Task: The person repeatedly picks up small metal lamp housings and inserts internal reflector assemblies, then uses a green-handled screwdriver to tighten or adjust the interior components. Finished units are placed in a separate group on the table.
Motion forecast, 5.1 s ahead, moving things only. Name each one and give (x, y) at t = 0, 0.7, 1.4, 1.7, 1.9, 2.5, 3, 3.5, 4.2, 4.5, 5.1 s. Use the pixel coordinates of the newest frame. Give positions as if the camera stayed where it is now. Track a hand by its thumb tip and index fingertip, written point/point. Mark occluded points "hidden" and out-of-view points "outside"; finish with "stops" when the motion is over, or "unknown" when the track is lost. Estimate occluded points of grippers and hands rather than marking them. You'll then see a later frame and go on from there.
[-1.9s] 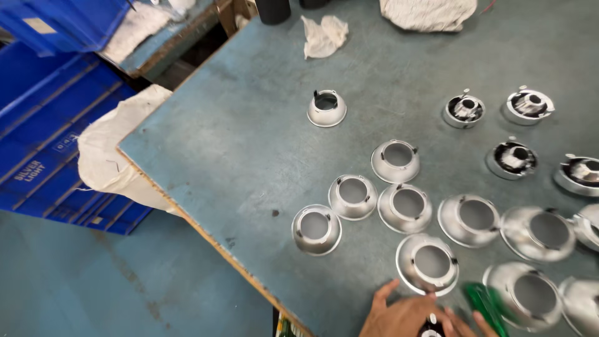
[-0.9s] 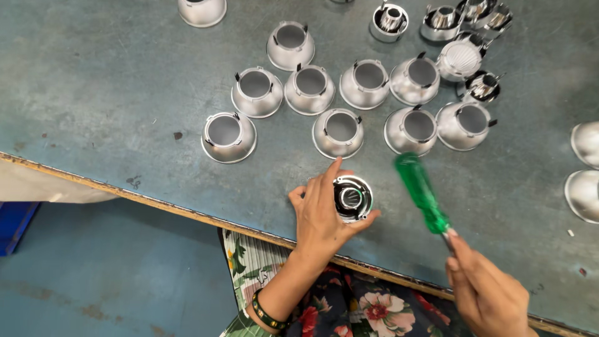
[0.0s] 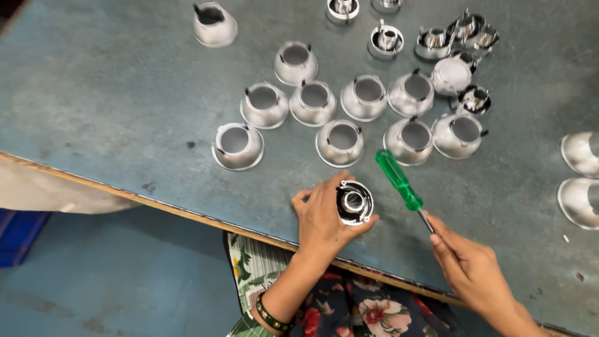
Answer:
green-handled screwdriver: (413, 202) (386, 231) (421, 224) (437, 212) (385, 218) (356, 166) (421, 226) (403, 227) (572, 249) (589, 264) (571, 258)
silver lamp housing with chrome reflector fitted: (353, 202) (328, 192) (335, 204) (337, 204) (337, 203) (343, 206) (350, 210) (348, 211) (434, 207) (540, 224) (559, 205)
left hand: (376, 220)/(343, 171) (307, 207)/(344, 164) (342, 232)/(325, 174) (345, 233)/(328, 175) (344, 231)/(326, 174) (361, 240)/(328, 190) (366, 236)/(338, 187) (366, 239)/(341, 189) (429, 221)/(423, 163) (544, 249)/(553, 194) (419, 100)/(444, 61)
right hand: (434, 245)/(431, 219) (410, 266)/(400, 247) (432, 263)/(430, 235) (445, 255)/(440, 245) (410, 258)/(406, 241) (368, 200)/(359, 181) (448, 272)/(442, 242) (434, 269)/(424, 240) (550, 283)/(565, 257) (559, 290)/(575, 273) (533, 277)/(538, 263)

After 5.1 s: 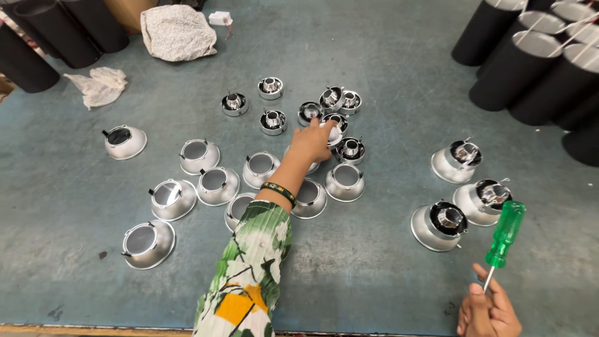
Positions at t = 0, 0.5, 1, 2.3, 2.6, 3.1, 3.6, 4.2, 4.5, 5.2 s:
green-handled screwdriver: (495, 259) (396, 190) (378, 230) (331, 225) (331, 226) (327, 232) (327, 239) (329, 241) (327, 246) (330, 256)
silver cone lamp housing: (345, 182) (345, 182) (324, 233) (318, 258) (318, 259) (321, 268) (325, 273) (320, 277) (316, 279) (319, 287)
chrome reflector insert: (330, 134) (302, 166) (314, 204) (241, 292) (243, 297) (300, 261) (307, 256) (309, 259) (310, 262) (313, 270)
left hand: (328, 154)/(336, 120) (320, 180)/(311, 144) (328, 222)/(334, 185) (274, 313)/(239, 263) (258, 330)/(251, 270) (329, 288)/(306, 234) (333, 291)/(308, 236) (335, 305)/(320, 240) (333, 298)/(321, 246) (330, 308)/(318, 258)
right hand: (473, 288)/(475, 272) (406, 220)/(408, 201) (400, 258)/(393, 235) (344, 278)/(337, 239) (345, 277)/(336, 239) (342, 281)/(336, 246) (347, 289)/(339, 253) (346, 295)/(338, 254) (344, 298)/(337, 255) (348, 311)/(343, 266)

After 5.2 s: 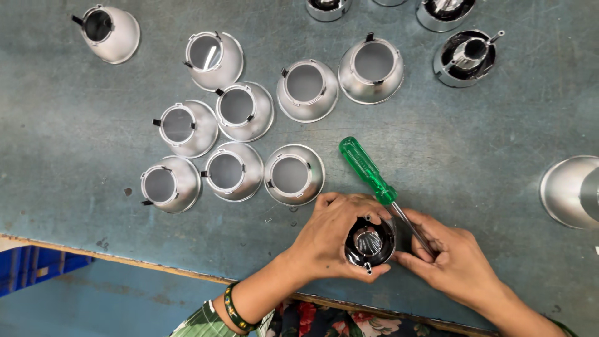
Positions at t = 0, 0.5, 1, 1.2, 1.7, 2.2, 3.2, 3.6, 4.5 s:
green-handled screwdriver: (386, 196) (474, 234) (533, 280) (462, 254) (415, 215) (383, 133) (463, 248) (511, 268) (418, 194)
silver cone lamp housing: (371, 243) (371, 237) (375, 239) (375, 237) (377, 217) (370, 206) (378, 231) (378, 228) (358, 218)
chrome reflector insert: (370, 242) (372, 234) (375, 237) (375, 235) (377, 213) (373, 197) (379, 229) (379, 226) (359, 215)
left hand: (382, 272)/(376, 219) (398, 257)/(364, 199) (401, 259)/(370, 201) (400, 262)/(368, 197) (402, 241)/(373, 182) (382, 234)/(350, 177) (393, 263)/(371, 198) (394, 261)/(370, 196) (383, 240)/(345, 187)
right hand: (399, 260)/(401, 209) (476, 284)/(482, 248) (510, 313)/(527, 286) (489, 307)/(491, 289) (424, 263)/(415, 228) (401, 166)/(385, 148) (482, 306)/(492, 279) (481, 303)/(488, 273) (437, 247)/(433, 205)

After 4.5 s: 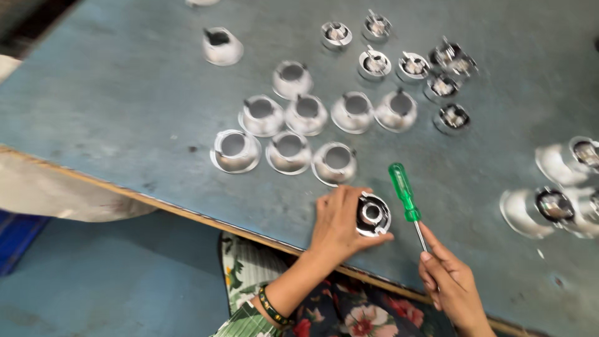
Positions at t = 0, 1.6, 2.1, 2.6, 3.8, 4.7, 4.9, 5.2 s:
green-handled screwdriver: (413, 214) hidden hidden (425, 174) (410, 174) (397, 178) (395, 180) (420, 176)
chrome reflector insert: (373, 213) (374, 201) (381, 208) (384, 214) (381, 215) (377, 208) stops
left hand: (389, 238)/(366, 188) (363, 213)/(371, 181) (375, 218)/(377, 193) (380, 226)/(385, 203) (379, 234)/(379, 200) (387, 233)/(372, 193) (378, 223)/(373, 188) (369, 209)/(374, 187)

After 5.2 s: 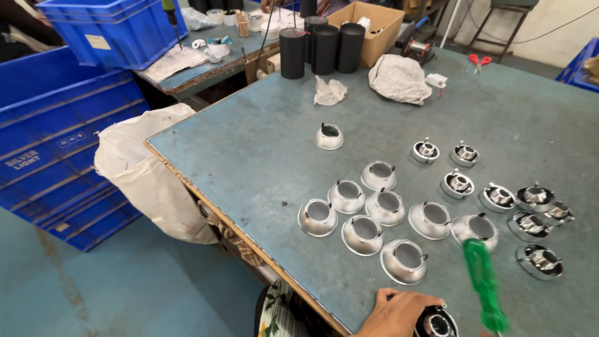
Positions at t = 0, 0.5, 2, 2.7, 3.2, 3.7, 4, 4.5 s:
green-handled screwdriver: (492, 314) (413, 287) (432, 315) (446, 330) outside outside outside outside
silver cone lamp housing: (435, 326) (439, 316) (404, 328) (412, 333) (425, 330) (433, 336) stops
chrome reflector insert: (438, 325) (441, 316) (405, 320) (413, 327) (431, 326) (436, 334) stops
left hand: (425, 326)/(436, 302) (430, 325)/(438, 303) outside/(402, 295) outside/(408, 301) outside/(419, 295) outside/(430, 307) stops
right hand: (432, 318)/(436, 294) (444, 306)/(444, 287) outside outside outside outside outside outside

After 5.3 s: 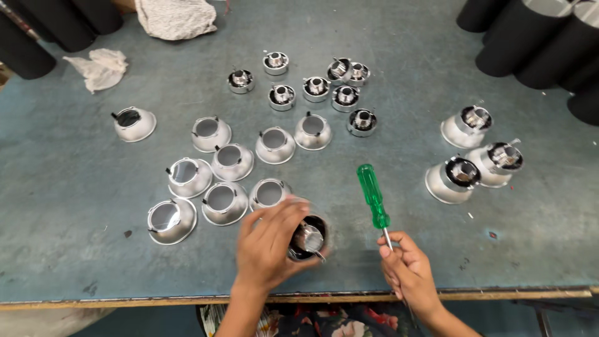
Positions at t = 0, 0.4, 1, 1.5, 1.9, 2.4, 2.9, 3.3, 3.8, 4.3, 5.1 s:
green-handled screwdriver: (381, 221) (496, 220) (486, 227) (494, 215) (430, 195) (381, 216) (380, 219) (389, 220) (381, 225) (377, 228) (387, 201)
silver cone lamp housing: (307, 238) (414, 194) (430, 139) stops
chrome reflector insert: (308, 238) (420, 179) (435, 128) (441, 126) stops
silver cone lamp housing: (271, 196) (271, 196) (271, 196) (271, 196) (271, 196) (276, 201) (278, 202) (321, 215) (335, 217) stops
chrome reflector insert: (362, 122) (362, 122) (362, 122) (362, 122) (362, 122) (362, 122) (362, 122) (362, 122) (362, 122) (355, 123) (292, 225)
left hand: (324, 260)/(300, 210) (426, 206)/(408, 164) (435, 144)/(406, 105) (277, 183)/(269, 150) (274, 220)/(251, 178) (258, 216)/(288, 181) (258, 217)/(294, 185) (307, 210)/(342, 209) (333, 172)/(349, 130) (360, 142)/(356, 112) (307, 251)/(285, 195)
right hand: (384, 249)/(377, 243) (477, 241)/(471, 235) (473, 247)/(468, 239) (482, 236)/(480, 227) (424, 222)/(419, 214) (385, 242)/(377, 234) (383, 244)/(375, 236) (391, 245)/(383, 235) (382, 251)/(376, 241) (376, 254)/(373, 242) (376, 234)/(377, 216)

